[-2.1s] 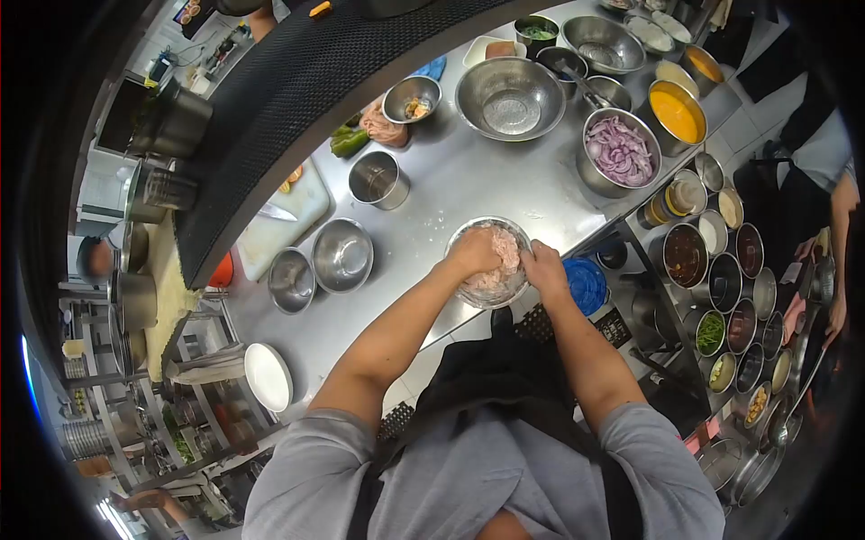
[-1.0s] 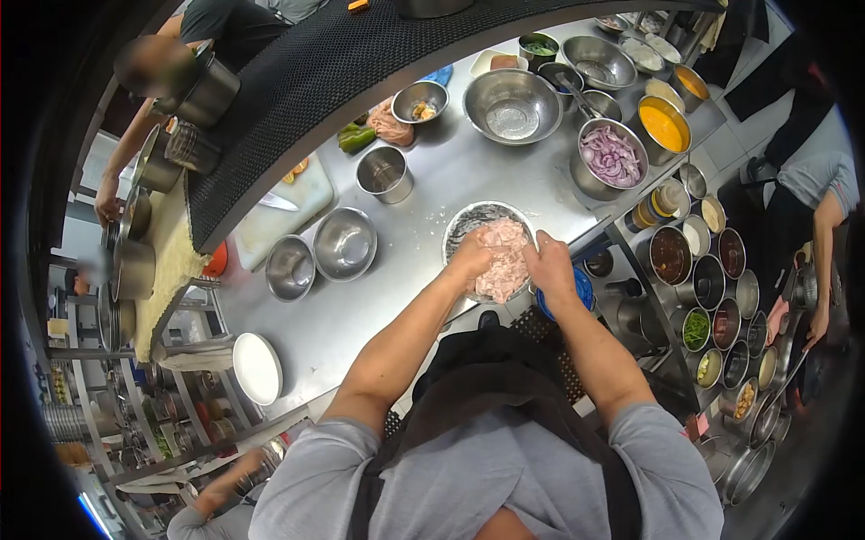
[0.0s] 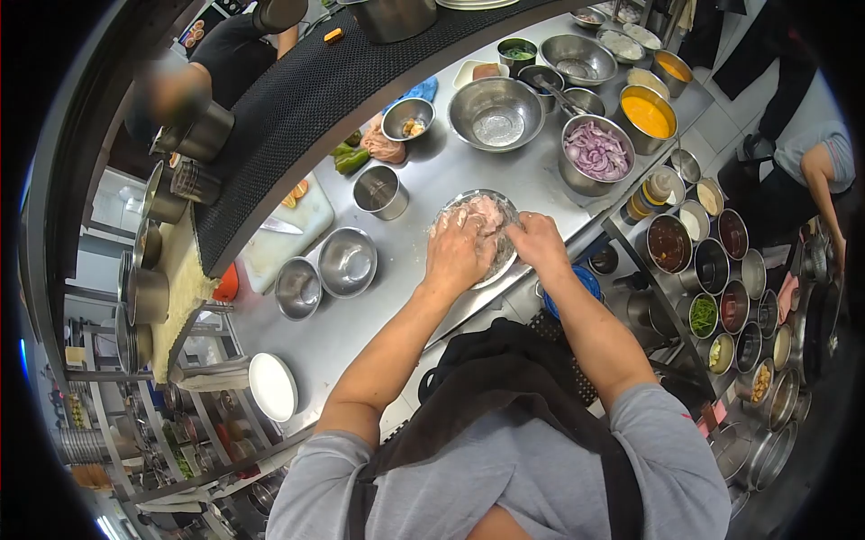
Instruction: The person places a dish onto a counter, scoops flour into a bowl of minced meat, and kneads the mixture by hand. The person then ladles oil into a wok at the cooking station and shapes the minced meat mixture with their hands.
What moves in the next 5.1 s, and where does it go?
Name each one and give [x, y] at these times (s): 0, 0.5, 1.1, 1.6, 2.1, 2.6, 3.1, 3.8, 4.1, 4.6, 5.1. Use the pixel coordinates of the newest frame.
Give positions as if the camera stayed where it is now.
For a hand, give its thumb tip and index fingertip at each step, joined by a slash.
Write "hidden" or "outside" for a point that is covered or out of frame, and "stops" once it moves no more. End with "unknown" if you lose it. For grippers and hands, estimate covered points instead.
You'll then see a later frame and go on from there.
steel mixing bowl: [476, 239] [478, 239] [471, 241] [479, 237] [478, 244] [480, 253] [488, 248] [497, 249] [491, 254] [494, 247] [501, 255]
minced meat mixture: [480, 219] [471, 233] [482, 244] [484, 233] [472, 229] [486, 252] [501, 255] [504, 244] [501, 251] [508, 250] [500, 242]
left hand: [488, 237]/[479, 222] [463, 231]/[462, 224] [489, 246]/[483, 221] [471, 235]/[473, 199] [479, 214]/[476, 207] [491, 260]/[483, 233] [501, 255]/[499, 236] [513, 280]/[522, 253] [510, 269]/[506, 233] [520, 240]/[507, 234] [498, 261]/[491, 231]
right hand: [511, 226]/[519, 233] [513, 225]/[522, 229] [504, 227]/[514, 231] [517, 221]/[529, 228] [510, 227]/[519, 231] [509, 242]/[517, 246] [519, 245]/[524, 253] [530, 245]/[535, 249] [523, 247]/[529, 251] [526, 245]/[531, 254] [532, 251]/[539, 255]

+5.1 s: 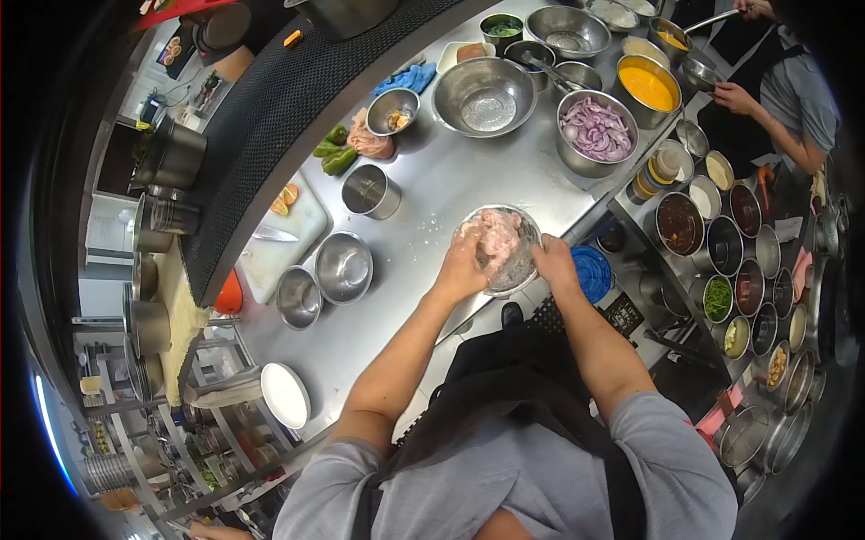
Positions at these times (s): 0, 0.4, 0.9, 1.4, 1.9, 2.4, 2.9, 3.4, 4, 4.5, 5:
steel mixing bowl: [500, 250] [491, 247] [469, 240] [478, 237] [466, 245] [482, 208] [464, 207] [490, 212] [470, 232] [494, 228] [478, 253]
minced meat mixture: [496, 239] [492, 246] [483, 239] [477, 244] [482, 251] [472, 223] [459, 219] [485, 214] [481, 231] [491, 239] [489, 252]
left hand: [496, 260]/[486, 228] [479, 249]/[468, 230] [489, 232]/[481, 210] [483, 258]/[482, 207] [493, 255]/[495, 225] [481, 249]/[485, 230] [424, 220]/[410, 202] [436, 218]/[430, 209] [460, 223]/[468, 203] [485, 272]/[492, 229] [493, 253]/[483, 227]
right hand: [533, 244]/[541, 246] [528, 245]/[536, 250] [507, 232]/[519, 236] [512, 222]/[527, 225] [501, 220]/[515, 222] [525, 208]/[534, 218] [508, 230]/[504, 238] [533, 225]/[542, 226] [513, 253]/[516, 243] [528, 238]/[528, 234] [513, 248]/[516, 245]

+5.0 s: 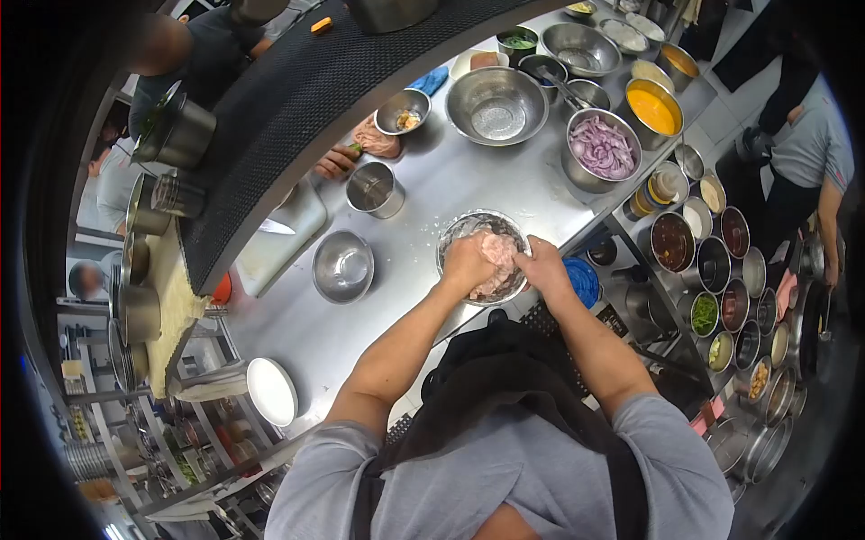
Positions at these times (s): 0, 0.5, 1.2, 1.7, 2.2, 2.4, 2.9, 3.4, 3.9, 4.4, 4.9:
steel mixing bowl: [484, 258] [493, 248] [496, 249] [496, 234] [497, 241] [498, 246] [490, 258] stops
minced meat mixture: [495, 258] [498, 246] [499, 233] [504, 227] [515, 233] [511, 234] [506, 252] [495, 257] [502, 255] [503, 254] [489, 243]
left hand: [499, 259]/[491, 233] [497, 260]/[489, 231] [503, 255]/[487, 216] [506, 248]/[510, 219] [506, 244]/[507, 223] [505, 253]/[496, 219] [490, 278]/[504, 258] [490, 257]/[493, 239] [489, 278]/[494, 239] [502, 261]/[494, 234] [484, 249]/[470, 225]
right hand: [519, 255]/[520, 253] [531, 254]/[531, 262] [530, 255]/[528, 262] [528, 251]/[529, 259] [531, 252]/[530, 260] [536, 256]/[536, 264] [528, 259]/[526, 267] stops

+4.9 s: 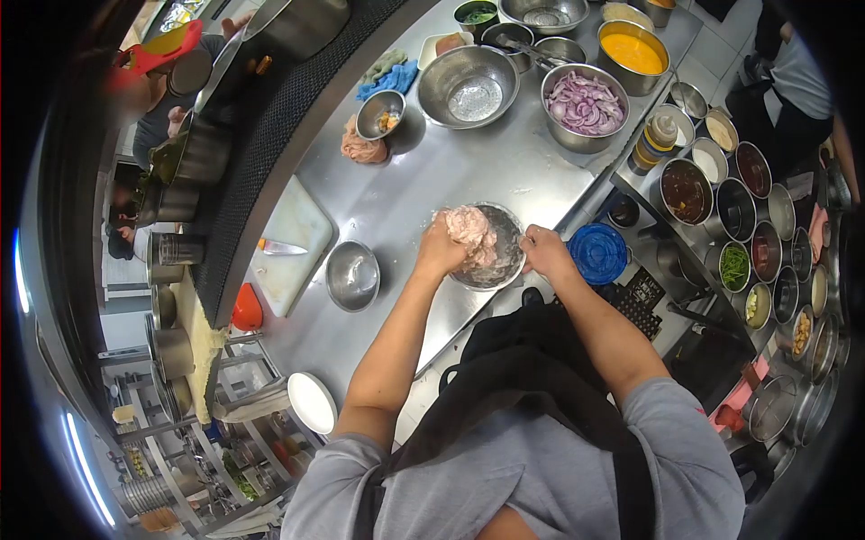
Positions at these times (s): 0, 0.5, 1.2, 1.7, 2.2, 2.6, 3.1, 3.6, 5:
steel mixing bowl: [484, 246] [487, 244] [488, 237] [488, 223] stops
minced meat mixture: [469, 231] [489, 244] [476, 226] [490, 223] [506, 242] stops
left hand: [472, 237]/[456, 215] [471, 246]/[471, 230] [477, 234]/[462, 205] [486, 229]/[491, 196] [488, 219]/[475, 191] [650, 288]/[667, 266] [684, 343]/[701, 332] [683, 350]/[696, 341] [620, 302]/[619, 302]
right hand: [521, 238]/[526, 247] [524, 241]/[528, 250] [523, 232]/[527, 241] [644, 321]/[648, 321] [703, 492]/[702, 495] [664, 537]/outside outside outside outside

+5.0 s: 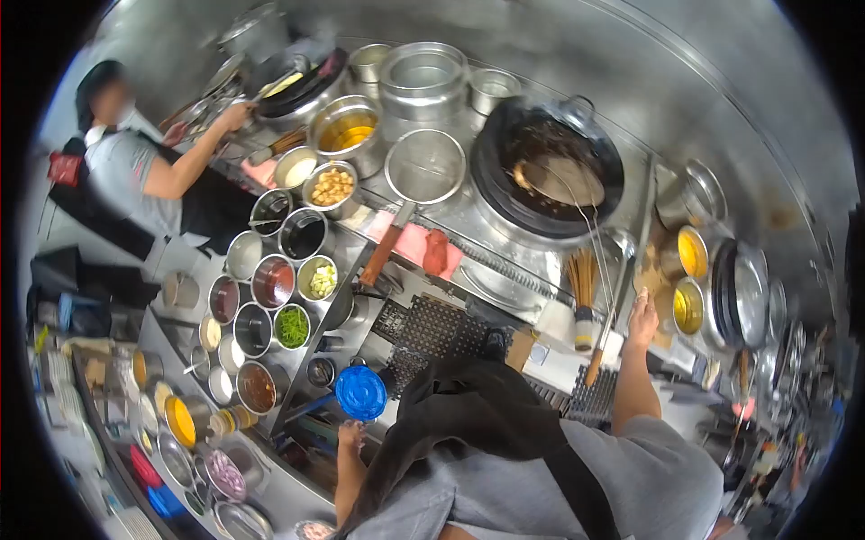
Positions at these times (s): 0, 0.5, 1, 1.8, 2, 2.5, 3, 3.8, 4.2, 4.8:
long-handled steel ladle: [620, 243] [616, 241] [659, 213] [691, 195] [690, 200] [689, 202] [688, 195] [684, 149] [607, 152] [648, 132]
left hand: [360, 422]/[362, 420] [357, 409]/[358, 408] [389, 397]/[388, 393] [436, 364]/[436, 359] [438, 362]/[438, 361] [440, 364]/[438, 363] [437, 352]/[436, 353] [412, 378]/[411, 373] [377, 390]/[378, 387] [399, 400]/[402, 400]
right hand: [641, 293]/[641, 294] [599, 346]/[614, 349] [640, 346]/[639, 349] [756, 247]/[760, 244] [758, 232]/[765, 226] [758, 218]/[766, 222] [761, 231]/[769, 234] [782, 245]/[787, 231] [730, 210]/[736, 207] [768, 201]/[770, 198]

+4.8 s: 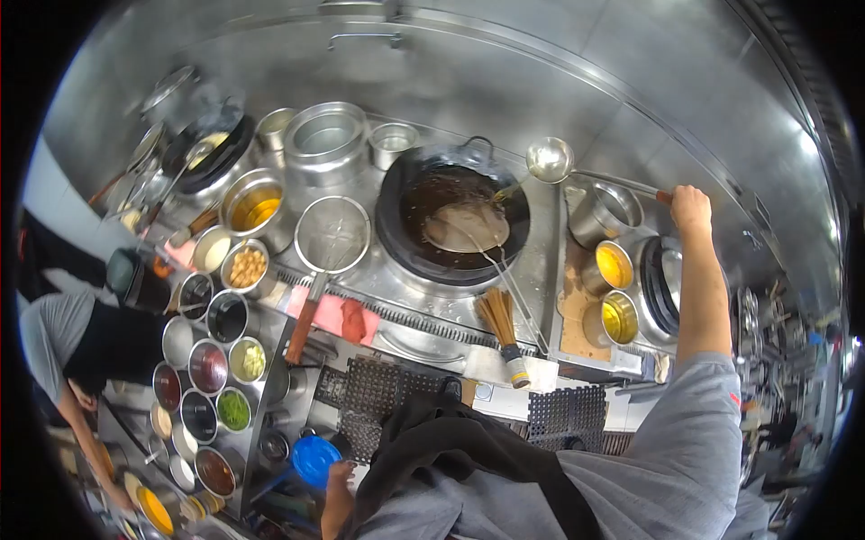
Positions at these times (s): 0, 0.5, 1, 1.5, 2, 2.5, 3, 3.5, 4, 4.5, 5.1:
flat mesh skimmer: [468, 227] [468, 227] [468, 227] [468, 227] [468, 227] [468, 227] [468, 227] [468, 227] [468, 227] [468, 217] [533, 148]
long-handled steel ladle: [549, 159] [624, 194] [607, 202] [616, 197] [586, 168] [494, 183] [545, 190] [540, 274] stops
left hand: [352, 465]/[354, 464] [353, 443]/[354, 434] [377, 441]/[374, 430] [366, 429]/[368, 420] [359, 452]/[361, 441] [339, 472]/[342, 472] [330, 477]/[333, 476] [323, 459]/[323, 459] [322, 455]/[322, 452] [332, 460]/[333, 458] [344, 480]/[343, 479]
right hand: [681, 199]/[682, 196] [705, 219]/[709, 224] [669, 219]/[675, 221] [695, 227]/[706, 225] [704, 243]/[706, 225] [631, 224]/[634, 224] [589, 331]/[601, 330] [561, 378]/[538, 395] [569, 387]/[567, 396] [526, 312]/[530, 295] [558, 245]/[561, 247]

